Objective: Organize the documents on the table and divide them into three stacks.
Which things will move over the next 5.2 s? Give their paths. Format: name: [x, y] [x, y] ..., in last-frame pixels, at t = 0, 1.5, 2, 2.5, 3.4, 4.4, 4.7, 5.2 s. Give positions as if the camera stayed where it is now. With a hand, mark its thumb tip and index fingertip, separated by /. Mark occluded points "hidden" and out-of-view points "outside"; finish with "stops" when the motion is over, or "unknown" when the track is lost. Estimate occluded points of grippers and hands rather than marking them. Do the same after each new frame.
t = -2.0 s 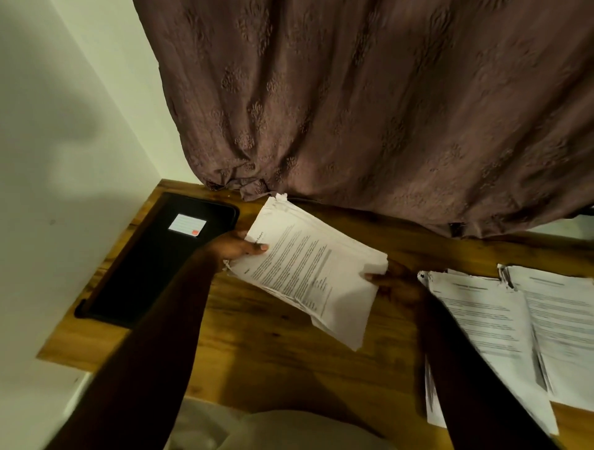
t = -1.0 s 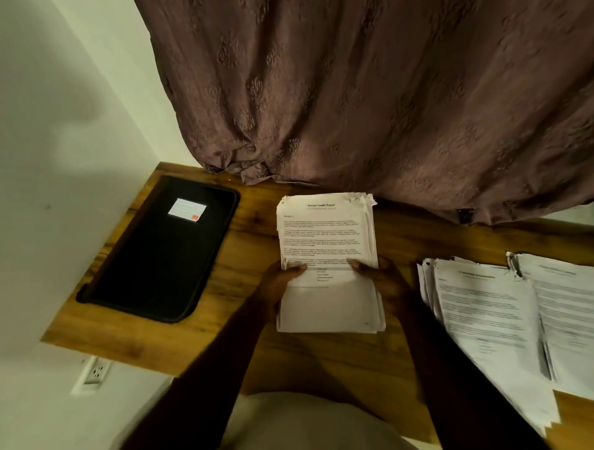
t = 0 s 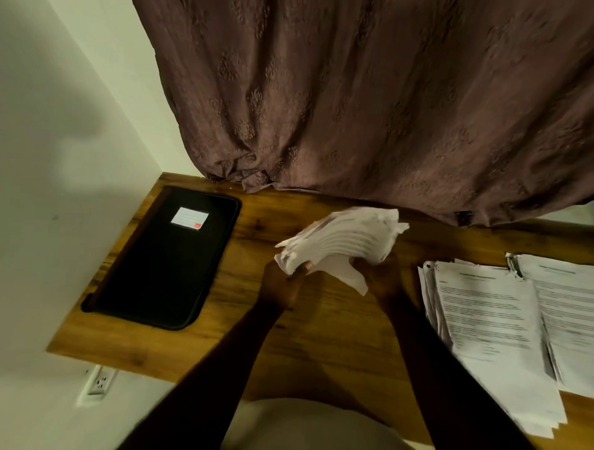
stack of printed papers: [339, 243] [325, 286] stops
stack of printed papers: [490, 336] [490, 336] [490, 336] [490, 336] [490, 336] [455, 348] [486, 293] [505, 293]
left hand: [309, 265]/[301, 251] [294, 273]/[291, 271] [293, 267]/[281, 261] [340, 271]/[330, 256] [456, 326]/[408, 302] [439, 334]/[435, 323] [465, 308]/[446, 281] [475, 314]/[454, 285]
right hand: [353, 260]/[355, 255] [361, 281]/[363, 281] [358, 281]/[368, 276] [370, 284]/[389, 262] [521, 366]/[534, 350] [474, 332]/[482, 318] [511, 308]/[507, 288] [516, 309]/[531, 282]

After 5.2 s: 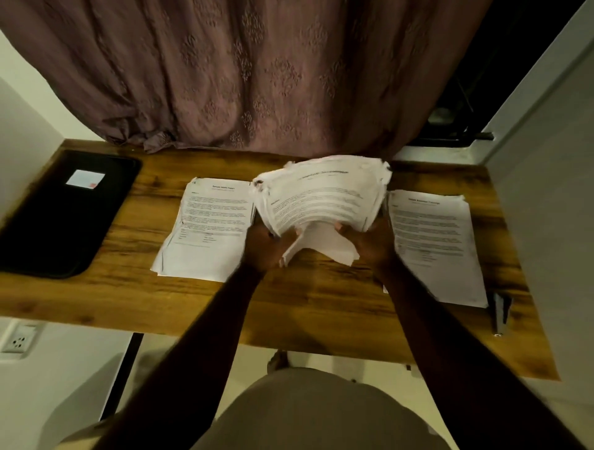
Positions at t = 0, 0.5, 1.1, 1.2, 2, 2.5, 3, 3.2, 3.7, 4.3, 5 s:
stack of printed papers: [320, 206] [322, 209] [319, 201] [317, 209] [306, 258] [307, 258] [307, 257] [307, 258] [300, 257] stops
stack of printed papers: [436, 247] [436, 247] [436, 247] [436, 247] [436, 247] [436, 247] [436, 247] [436, 247] [436, 247] [430, 248] [454, 185]
left hand: [301, 228]/[289, 207] [302, 219]/[289, 198] [296, 199]/[293, 192] [294, 202]/[290, 190] [282, 239]/[281, 229] [273, 242]/[263, 234] [274, 242]/[263, 233] [278, 242]/[263, 232] [367, 235]/[351, 221] [419, 237]/[412, 226] [406, 214]/[405, 197]
right hand: [336, 220]/[350, 197] [341, 223]/[350, 200] [346, 207]/[352, 193] [341, 207]/[350, 193] [325, 248]/[332, 236] [328, 247]/[352, 236] [327, 245]/[352, 233] [328, 245]/[348, 235] [416, 232]/[433, 226] [455, 243]/[484, 236] [477, 200]/[485, 190]

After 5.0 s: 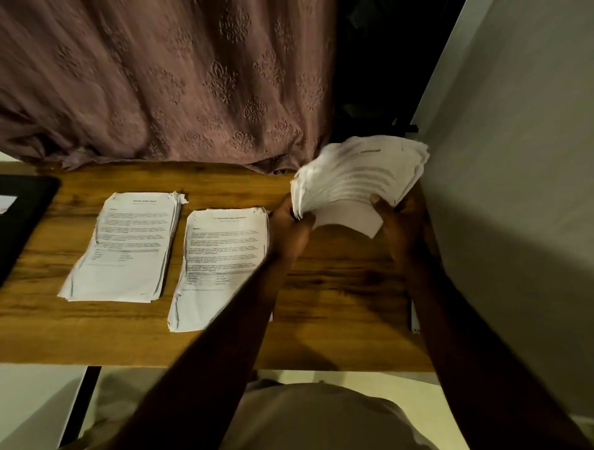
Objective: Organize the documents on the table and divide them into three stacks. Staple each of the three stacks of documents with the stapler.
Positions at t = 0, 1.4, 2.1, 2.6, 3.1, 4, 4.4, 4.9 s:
stack of printed papers: [355, 183] [324, 269] [326, 273] [326, 273] [326, 273] [326, 273] [326, 275] [329, 288]
small blue and metal stapler: [415, 317] [415, 317] [415, 317] [405, 294] [396, 269] [367, 229] [361, 234] [363, 240]
left hand: [308, 216]/[306, 199] [310, 271]/[306, 252] [296, 267]/[291, 271] [332, 265]/[323, 255] [316, 254]/[306, 242] [339, 255]/[339, 208] [340, 255]/[342, 213] [337, 229]/[343, 212]
right hand: [372, 197]/[381, 186] [347, 279]/[349, 269] [359, 263]/[392, 250] unknown

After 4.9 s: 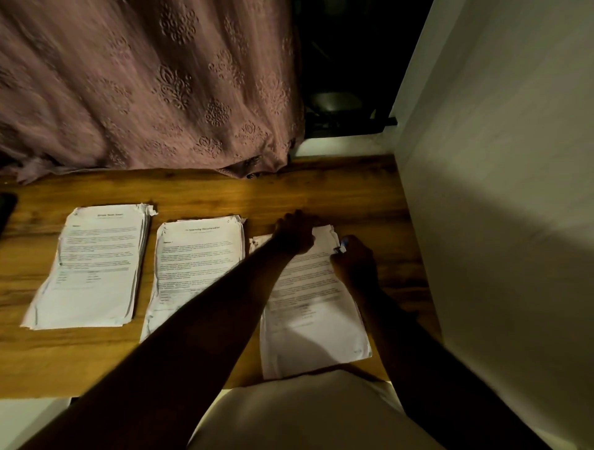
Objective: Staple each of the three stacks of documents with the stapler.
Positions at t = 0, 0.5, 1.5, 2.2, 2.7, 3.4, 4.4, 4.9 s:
small blue and metal stapler: [341, 248] [340, 246] [336, 249] [343, 252] [350, 239] [345, 242] [352, 245] [350, 244]
left hand: [315, 236]/[321, 216] [318, 232]/[317, 226] [320, 228]/[312, 228] [322, 226]/[316, 219] [326, 229]/[322, 229] [328, 230]/[325, 231] [334, 232]/[323, 235] [334, 234]/[330, 230]
right hand: [337, 251]/[339, 244] [330, 250]/[333, 238] [328, 256]/[329, 249] [328, 257]/[337, 259] [337, 238]/[342, 246] [330, 243]/[334, 244] [336, 247]/[337, 239] [335, 242]/[343, 252]

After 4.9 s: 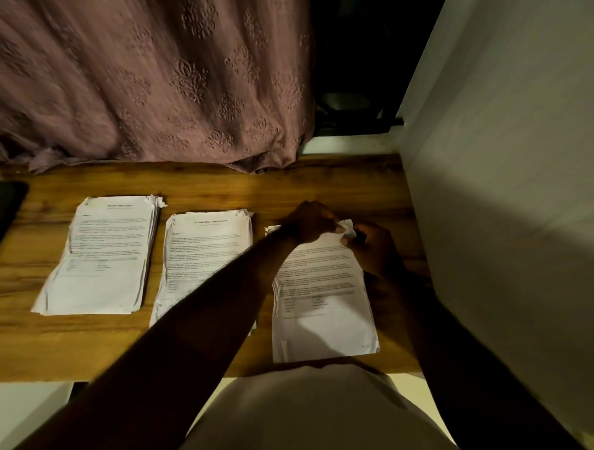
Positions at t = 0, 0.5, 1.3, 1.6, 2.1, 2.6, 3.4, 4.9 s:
small blue and metal stapler: [357, 238] [357, 240] [349, 244] [352, 243] [370, 238] [362, 246] [361, 246] [378, 233]
left hand: [341, 228]/[337, 225] [337, 228]/[330, 233] [336, 230]/[330, 232] [336, 233]/[330, 230] [340, 238]/[330, 224] [348, 249]/[335, 242] [340, 246]/[330, 243] [290, 228]/[287, 222]
right hand: [342, 236]/[350, 246] [338, 245]/[339, 236] [343, 253]/[345, 244] [343, 247]/[350, 241] [357, 239]/[360, 236] [350, 249]/[350, 246] [345, 254]/[347, 242] [365, 233]/[371, 234]

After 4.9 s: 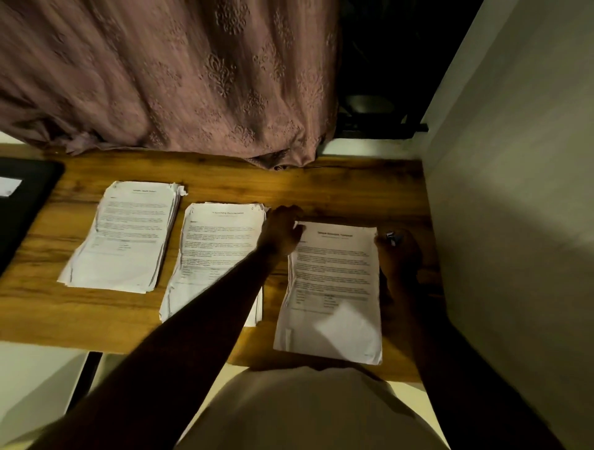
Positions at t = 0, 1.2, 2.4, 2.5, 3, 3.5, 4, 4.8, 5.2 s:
stack of printed papers: [215, 260] [201, 265] [166, 160] [177, 175] [191, 198] [201, 258] [208, 269] [215, 282] [216, 282]
small blue and metal stapler: [392, 238] [263, 225] [259, 173] [261, 183] [267, 193] [273, 225] [273, 227] [246, 248] [268, 228]
left hand: [303, 226]/[301, 220] [205, 221]/[202, 215] [158, 152]/[157, 137] [167, 165]/[166, 153] [184, 187]/[185, 177] [197, 243]/[203, 226] [205, 219]/[191, 191] [244, 235]/[245, 217] [241, 233]/[239, 222]
right hand: [378, 237]/[384, 239] [240, 233]/[248, 224] [233, 173]/[239, 161] [237, 184]/[243, 174] [240, 198]/[256, 198] [249, 234]/[257, 225] [253, 241]/[265, 232] [236, 255]/[245, 239] [253, 230]/[265, 228]

